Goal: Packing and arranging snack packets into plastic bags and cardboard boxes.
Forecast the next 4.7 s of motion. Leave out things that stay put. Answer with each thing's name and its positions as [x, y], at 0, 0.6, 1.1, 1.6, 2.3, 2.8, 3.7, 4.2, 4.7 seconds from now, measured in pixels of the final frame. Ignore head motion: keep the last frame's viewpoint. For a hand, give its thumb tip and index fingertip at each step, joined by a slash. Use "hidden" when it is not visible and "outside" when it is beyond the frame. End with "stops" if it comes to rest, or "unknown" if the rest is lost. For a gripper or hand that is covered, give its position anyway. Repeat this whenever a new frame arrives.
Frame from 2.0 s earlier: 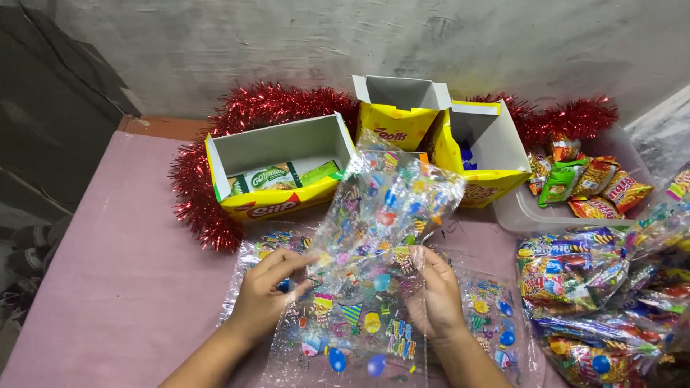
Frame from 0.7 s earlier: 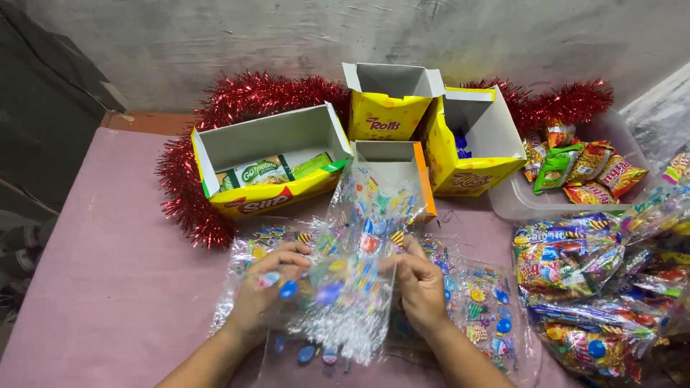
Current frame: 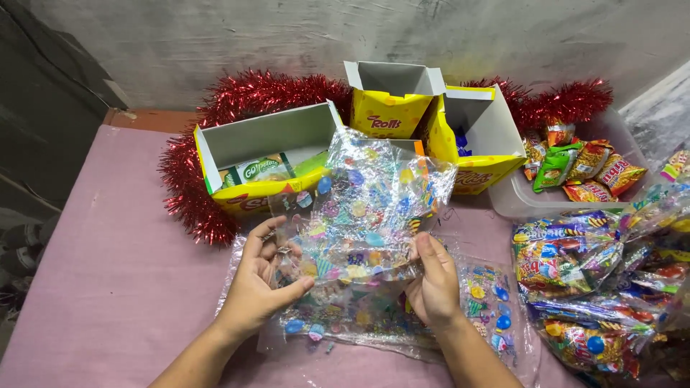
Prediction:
clear plastic party bag with balloon print: [361, 216] [339, 203] [344, 209] [333, 212] [353, 230] [361, 230] [376, 232] [369, 231] [376, 260]
left hand: [310, 282]/[285, 219] [310, 289]/[270, 219] [288, 266]/[297, 256] [252, 248]/[273, 233] [320, 259]/[327, 282] [338, 296]/[310, 216] [304, 270]/[301, 257] [315, 275]/[283, 289] [328, 317]/[286, 245]
right hand: [424, 236]/[415, 257] [391, 270]/[408, 217] [401, 283]/[417, 223] [387, 297]/[399, 252] [428, 257]/[414, 255] [430, 259]/[417, 257] [400, 298]/[436, 301] [423, 319]/[425, 323] [426, 313]/[430, 317]

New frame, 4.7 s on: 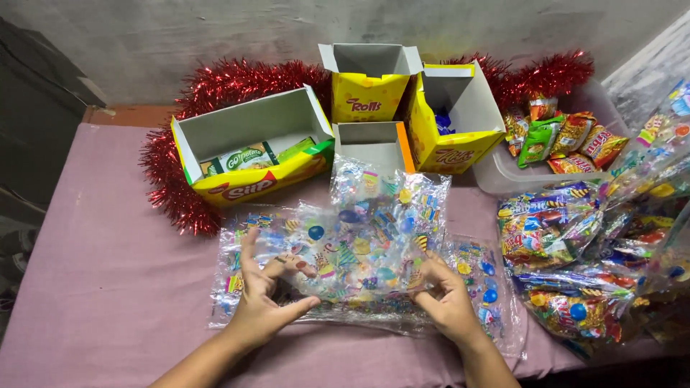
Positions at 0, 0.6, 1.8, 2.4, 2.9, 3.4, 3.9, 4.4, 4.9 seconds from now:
clear plastic party bag with balloon print: [361, 242] [370, 259] [357, 238] [356, 245] [354, 227] [367, 227] [364, 233] [356, 239] [354, 237]
left hand: [317, 301]/[271, 232] [304, 303]/[320, 298] [305, 265]/[302, 228] [294, 267]/[292, 228] [304, 278]/[306, 246] [303, 290]/[302, 273] [314, 297]/[306, 243] [316, 327]/[306, 240] [318, 323]/[320, 253]
right hand: [413, 291]/[416, 295] [389, 309]/[399, 321] [406, 278]/[407, 254] [420, 273]/[423, 286] [410, 275]/[397, 263] [384, 291]/[401, 253] [387, 294]/[416, 244] [395, 287]/[410, 262] [394, 284]/[406, 261]

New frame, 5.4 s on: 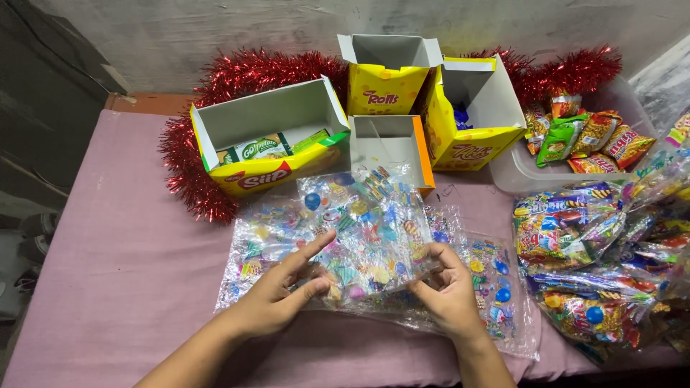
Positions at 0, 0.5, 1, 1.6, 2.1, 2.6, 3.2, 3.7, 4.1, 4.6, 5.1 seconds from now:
clear plastic party bag with balloon print: [364, 235] [360, 232] [368, 231] [379, 218] [364, 221] [373, 214] [369, 218] [367, 222] [363, 225] [364, 235] [346, 241]
left hand: [325, 283]/[334, 235] [323, 306]/[324, 241] [321, 278]/[319, 217] [328, 281]/[337, 265] [331, 282]/[362, 282] [338, 275]/[336, 240] [341, 290]/[337, 245] [345, 293]/[348, 262] [338, 280]/[344, 259] [299, 241]/[308, 225] [282, 241]/[266, 197]
right hand: [404, 279]/[417, 257] [401, 280]/[409, 256] [423, 271]/[418, 269] [439, 260]/[432, 261] [428, 256]/[443, 228] [381, 287]/[380, 283] [366, 292]/[371, 284] [365, 293]/[373, 290] [371, 294]/[377, 296] [379, 297]/[386, 307] [362, 305]/[386, 312]

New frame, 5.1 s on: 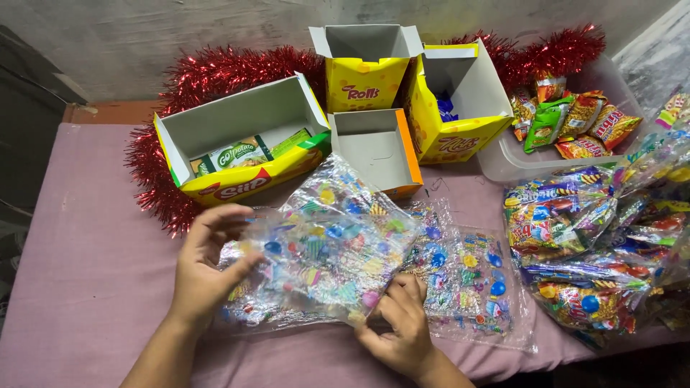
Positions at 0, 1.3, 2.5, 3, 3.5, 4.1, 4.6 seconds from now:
clear plastic party bag with balloon print: [332, 250] [357, 273] [377, 288] [361, 337] [349, 324] [340, 315] [368, 293]
left hand: [264, 256]/[243, 210] [306, 310]/[314, 295] [331, 362]/[335, 347] [284, 305]/[300, 296] [301, 286]/[284, 273] [303, 245]/[306, 251] [304, 238]/[299, 252]
right hand: [354, 314]/[379, 320] [382, 345]/[385, 337] [439, 312]/[453, 277] [440, 298]/[440, 259] [440, 275]/[440, 236] [409, 270]/[407, 252] [395, 219]/[397, 196]

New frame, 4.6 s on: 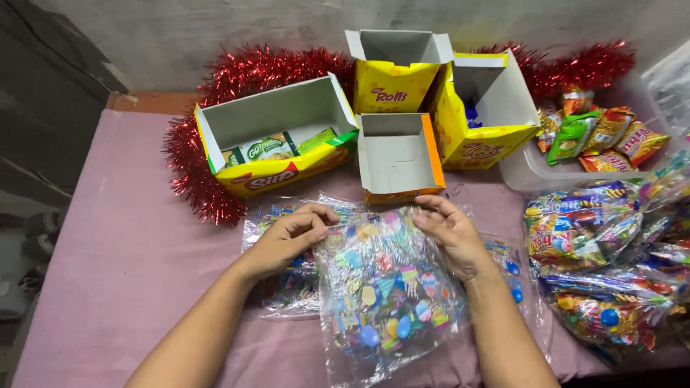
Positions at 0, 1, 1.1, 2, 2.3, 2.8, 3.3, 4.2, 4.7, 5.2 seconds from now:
clear plastic party bag with balloon print: [386, 289] [357, 289] [360, 291] [420, 307] [402, 273] [388, 281] [395, 270] [396, 272] [395, 277] [392, 295]
left hand: [328, 230]/[322, 243] [284, 196]/[296, 225] [283, 198]/[298, 223] [334, 257]/[277, 149] [352, 271]/[343, 220] [342, 240]/[343, 213] [322, 218]/[339, 210] [342, 234]/[338, 215] [318, 235]/[343, 220] [307, 300]/[320, 242]
right hand: [415, 219]/[418, 197] [412, 240]/[414, 247] [412, 240]/[415, 247] [467, 322]/[488, 261] [510, 258]/[503, 252] [423, 290]/[423, 249] [379, 308]/[363, 294] [333, 343]/[333, 281] [353, 336]/[319, 315] [446, 311]/[455, 294]

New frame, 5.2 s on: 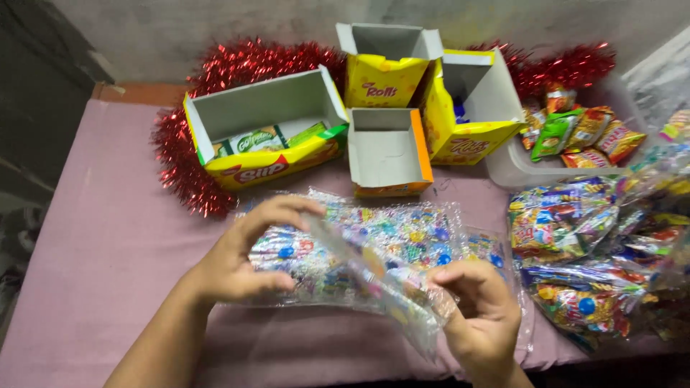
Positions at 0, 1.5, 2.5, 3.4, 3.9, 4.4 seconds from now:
clear plastic party bag with balloon print: [379, 280] [326, 294] [329, 248] [348, 250] [338, 269] [334, 262]
left hand: [296, 284]/[309, 229] [312, 233]/[292, 235] [293, 234]/[292, 221] [353, 250]/[352, 211] [301, 259]/[291, 216] [331, 251]/[323, 212]
right hand: [431, 297]/[440, 281] [380, 249]/[394, 265] [401, 244]/[403, 263] [354, 250]/[364, 214] [390, 239]/[393, 220] [399, 258]/[398, 254]

